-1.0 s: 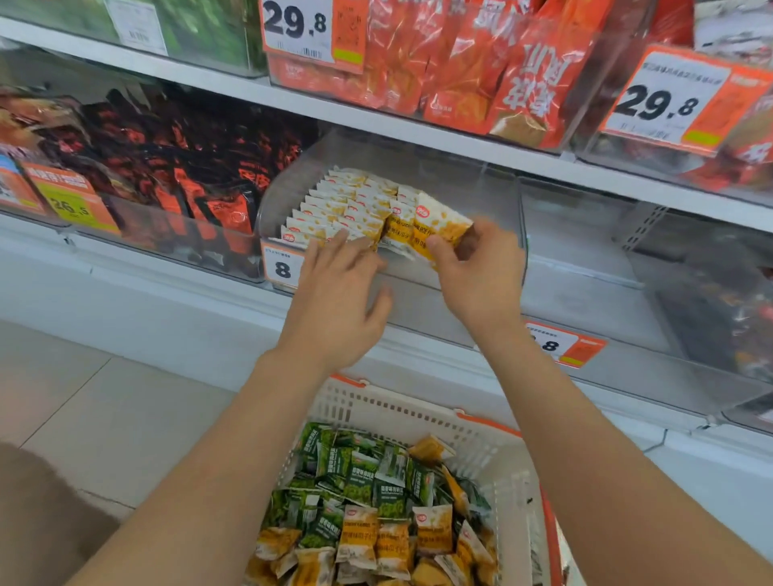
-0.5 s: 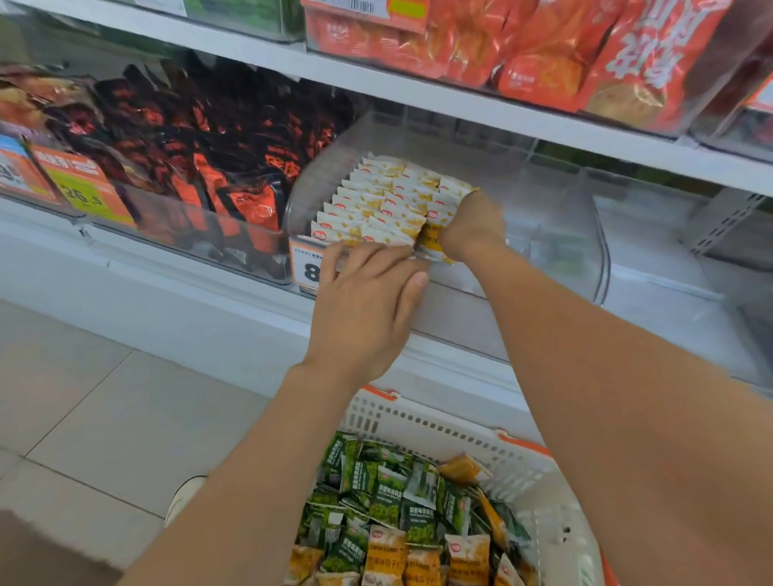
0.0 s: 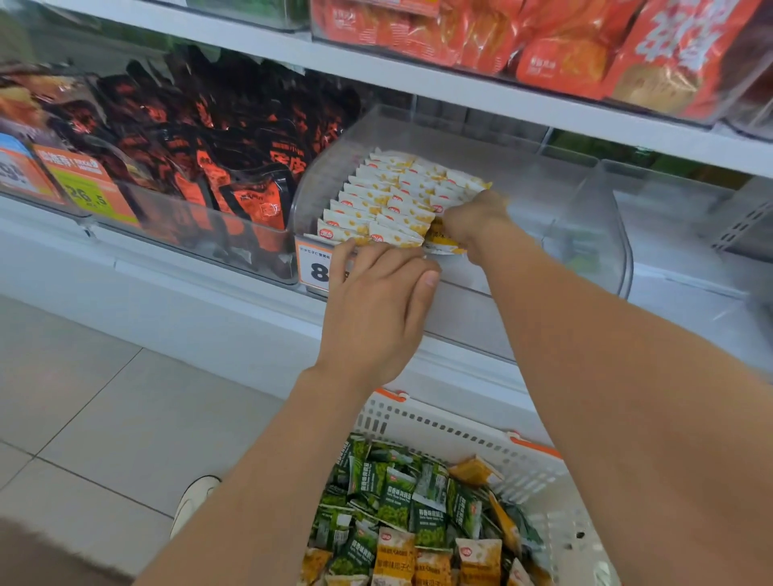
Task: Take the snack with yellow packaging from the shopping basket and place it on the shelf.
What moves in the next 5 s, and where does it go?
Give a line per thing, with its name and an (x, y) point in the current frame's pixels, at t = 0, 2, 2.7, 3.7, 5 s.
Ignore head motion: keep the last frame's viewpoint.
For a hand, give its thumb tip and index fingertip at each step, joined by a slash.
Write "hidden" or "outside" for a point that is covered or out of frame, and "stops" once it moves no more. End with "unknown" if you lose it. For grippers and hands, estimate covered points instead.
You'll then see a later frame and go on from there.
yellow and white snack packet: (475, 471) (464, 484) (406, 409) (470, 319) (449, 243)
left hand: (424, 268)/(433, 275) (414, 463)/(416, 480) (419, 387)/(424, 386) (474, 328)/(473, 315) (411, 299)/(436, 272)
right hand: (442, 218)/(472, 207) (476, 511)/(462, 493) (433, 378)/(419, 380) (494, 322)/(485, 313) (505, 247)/(496, 229)

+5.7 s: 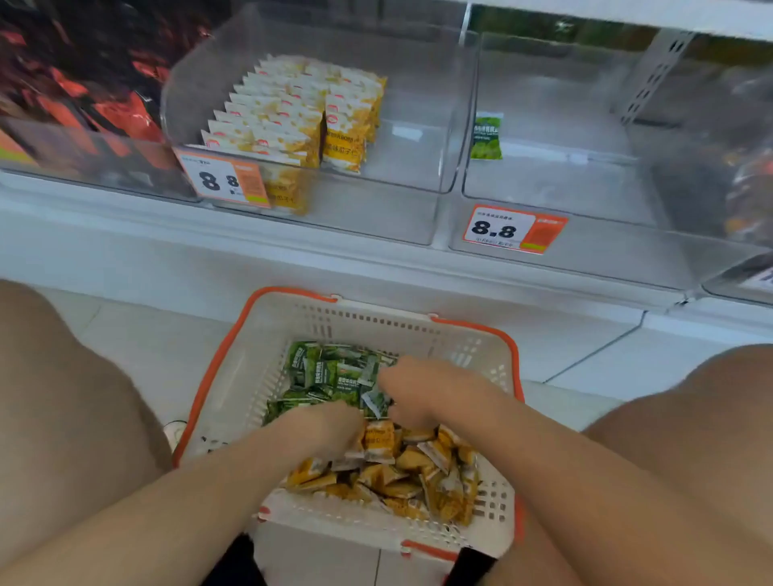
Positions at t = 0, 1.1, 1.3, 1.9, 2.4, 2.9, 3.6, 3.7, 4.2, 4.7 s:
yellow and white snack packet: hidden (348, 322) (355, 282) (357, 220) (344, 123) (338, 141) stops
left hand: (336, 438)/(338, 440) (337, 305)/(351, 289) (331, 271)/(342, 261) (333, 226)/(346, 223) (246, 190)/(302, 146) (254, 196)/(314, 159) (322, 301)/(316, 297) (335, 355)/(321, 356) (332, 482)/(333, 464) (344, 364)/(341, 378)
right hand: (400, 396)/(402, 396) (356, 338)/(344, 253) (346, 305)/(342, 261) (351, 227)/(362, 230) (346, 129)/(368, 137) (320, 153)/(359, 134) (350, 263)/(339, 257) (357, 322)/(351, 321) (361, 388)/(357, 378) (390, 361)/(376, 363)

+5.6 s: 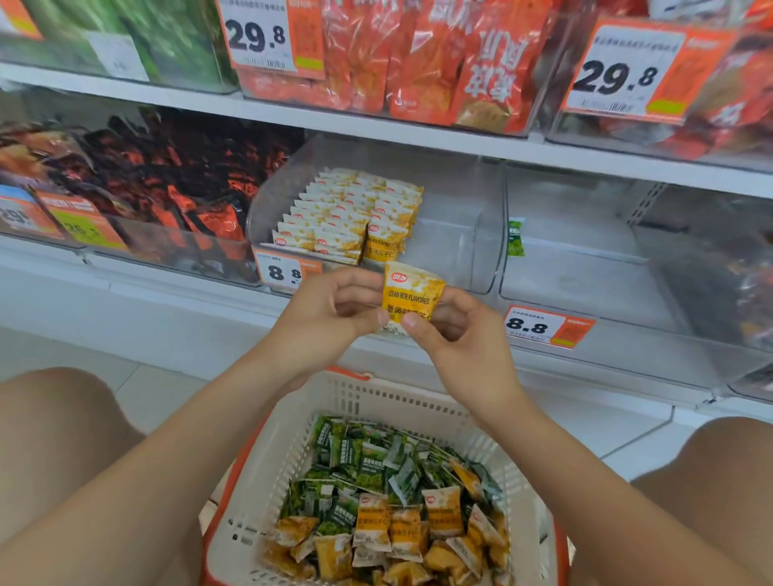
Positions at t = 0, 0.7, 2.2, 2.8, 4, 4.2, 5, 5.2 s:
yellow and white snack packet: (409, 298) (422, 241) (378, 251) (378, 251) (378, 251) (378, 251) (378, 251) hidden
yellow and white snack packet: (333, 556) (333, 556) (333, 556) (336, 562) (402, 339) (398, 334) (401, 236) (381, 251)
left hand: (385, 317)/(388, 290) (341, 291)/(355, 252) (352, 435)/(348, 449) (335, 541)/(334, 526) (400, 356)/(407, 342) (399, 366)/(398, 334) (344, 298)/(349, 268) (327, 290)/(340, 266)
right hand: (405, 317)/(413, 298) (421, 246)/(434, 245) (397, 425)/(396, 427) (403, 454)/(399, 459) (405, 339)/(407, 332) (398, 342)/(398, 333) (405, 230)/(413, 225) (380, 249)/(399, 242)

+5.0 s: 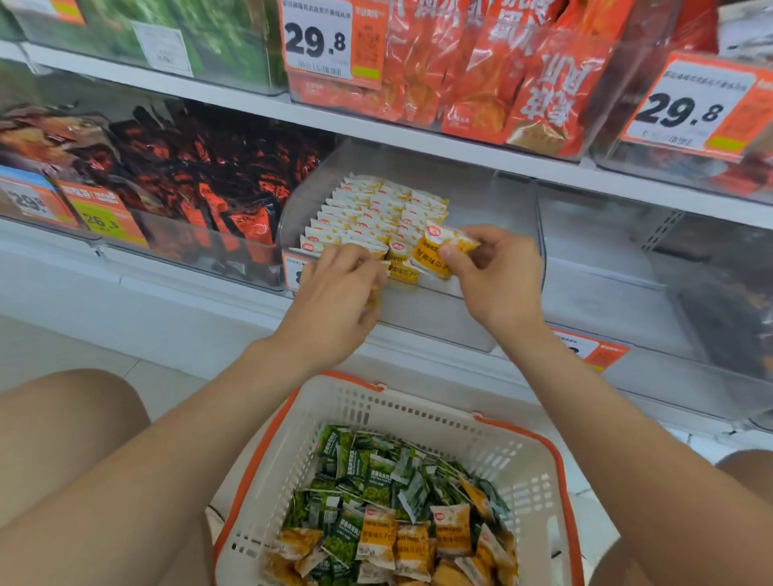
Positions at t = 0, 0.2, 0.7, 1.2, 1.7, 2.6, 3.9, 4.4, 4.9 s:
yellow and white snack packet: (440, 251) (411, 263) (400, 271) (405, 276) (405, 276) (405, 276) (405, 276) (405, 276) hidden
yellow and white snack packet: (297, 543) (297, 543) (297, 543) (297, 543) (326, 502) (388, 415) (417, 353) (462, 251) (402, 289)
left hand: (376, 310)/(384, 279) (359, 301)/(374, 277) (351, 300)/(361, 286) (341, 460)/(339, 462) (288, 553)/(295, 537) (374, 396)/(375, 409) (406, 366)/(413, 360) (380, 318)/(385, 298) (339, 308)/(357, 255)
right hand: (444, 245)/(451, 240) (410, 261)/(429, 255) (401, 256)/(438, 256) (386, 417)/(389, 421) (404, 486)/(405, 486) (396, 486)/(408, 410) (431, 350)/(424, 349) (463, 263)/(480, 245) (406, 279)/(419, 269)

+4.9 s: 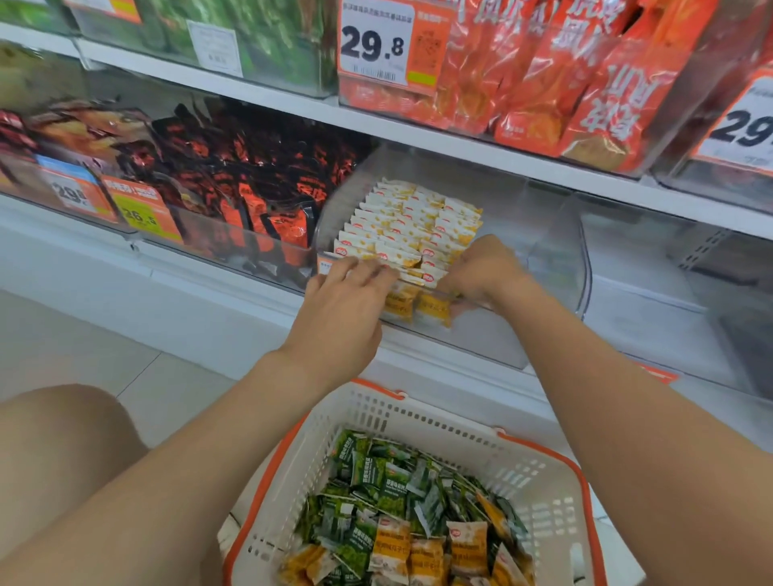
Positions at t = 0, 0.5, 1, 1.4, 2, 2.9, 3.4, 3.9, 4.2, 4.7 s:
yellow and white snack packet: (312, 563) (312, 563) (312, 563) (329, 545) (357, 515) (463, 383) (471, 356) (460, 270) (435, 308) (432, 303)
left hand: (374, 316)/(395, 263) (370, 327)/(377, 295) (348, 539)/(343, 526) outside/(314, 568) (357, 494)/(373, 485) (451, 387)/(455, 364) (444, 351)/(455, 333) (391, 312)/(410, 272) (389, 307)/(411, 274) (377, 302)/(405, 279)
right hand: (440, 289)/(452, 279) (464, 266)/(467, 257) (417, 526)/(420, 526) (429, 519)/(422, 522) (450, 489)/(427, 488) (477, 378)/(461, 377) (481, 347)/(476, 345) (467, 273)/(462, 259) (441, 300)/(436, 294) (416, 309)/(422, 282)

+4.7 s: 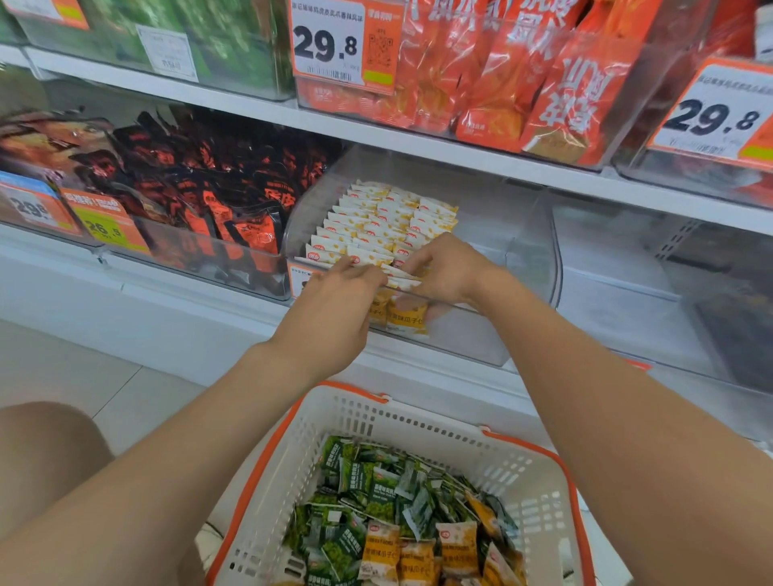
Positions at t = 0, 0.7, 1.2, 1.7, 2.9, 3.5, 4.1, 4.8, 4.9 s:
yellow and white snack packet: hidden hidden hidden outside (452, 492) (516, 410) (549, 327) (466, 229) (461, 225)
left hand: (349, 306)/(376, 282) (344, 303)/(379, 278) (341, 307)/(380, 275) (396, 386)/(400, 377) (436, 468)/(432, 445) (459, 371)/(467, 379) (450, 327)/(441, 312) (425, 280)/(412, 263) (425, 280)/(412, 266)
right hand: (390, 311)/(396, 283) (422, 301)/(427, 308) (431, 278)/(413, 293) (455, 341)/(436, 339) (465, 463)/(441, 445) (473, 382)/(479, 397) (506, 313)/(511, 304) (474, 228)/(485, 225) (474, 228)/(491, 215)

